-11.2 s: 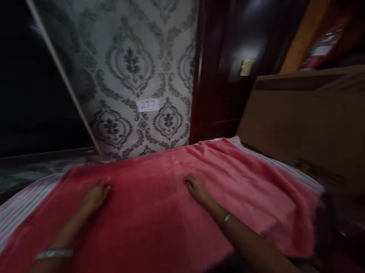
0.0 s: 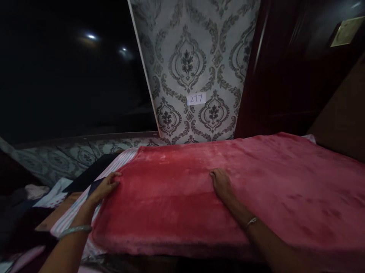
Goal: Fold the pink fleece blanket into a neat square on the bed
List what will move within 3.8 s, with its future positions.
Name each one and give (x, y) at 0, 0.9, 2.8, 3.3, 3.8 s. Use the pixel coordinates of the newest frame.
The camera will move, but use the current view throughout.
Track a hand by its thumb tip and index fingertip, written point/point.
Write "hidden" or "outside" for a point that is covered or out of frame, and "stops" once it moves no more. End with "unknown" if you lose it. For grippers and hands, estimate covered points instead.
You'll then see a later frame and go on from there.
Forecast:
pink fleece blanket: (231, 193) (230, 195) (224, 213) (266, 196) (251, 199)
left hand: (122, 181)/(121, 176) (104, 179)/(108, 176) unknown
right hand: (212, 172)/(209, 175) (214, 172)/(210, 173) (227, 164)/(223, 163) (228, 184)/(222, 178) (262, 189)/(255, 173)

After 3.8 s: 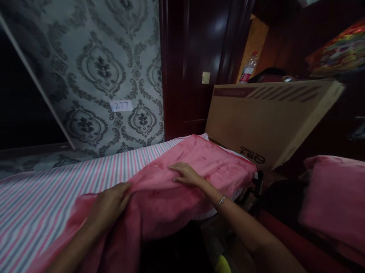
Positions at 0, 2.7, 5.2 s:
pink fleece blanket: (163, 191) (149, 184) (138, 174)
left hand: (132, 188)/(135, 187) (40, 185)/(36, 194) (106, 194)/(108, 188)

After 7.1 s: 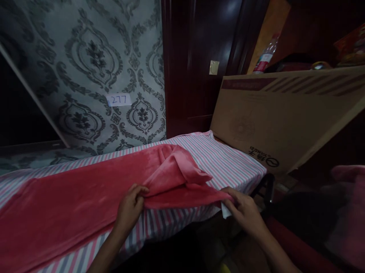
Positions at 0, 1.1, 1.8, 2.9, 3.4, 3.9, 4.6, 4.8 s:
pink fleece blanket: (111, 191) (98, 197) (98, 194) (168, 169) (169, 154) (176, 151) stops
right hand: (222, 197)/(217, 198) (185, 166)/(175, 162) (184, 147)/(182, 146) (254, 154)/(254, 155) (236, 149)/(235, 148) (243, 150)/(246, 153) (266, 166)/(269, 167) (267, 165)/(270, 166)

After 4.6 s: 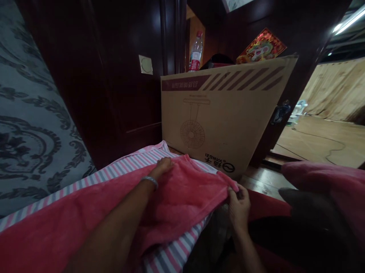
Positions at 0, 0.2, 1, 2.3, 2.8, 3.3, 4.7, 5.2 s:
pink fleece blanket: (106, 205) (110, 203) (112, 195) outside outside outside outside outside
left hand: (176, 164)/(172, 163) (179, 161)/(178, 160) (164, 149)/(164, 146) outside outside unknown
right hand: (230, 187)/(232, 185) (230, 185)/(233, 183) (210, 158)/(212, 152) (199, 173)/(205, 160) (206, 167)/(204, 160) (204, 173)/(203, 164) unknown

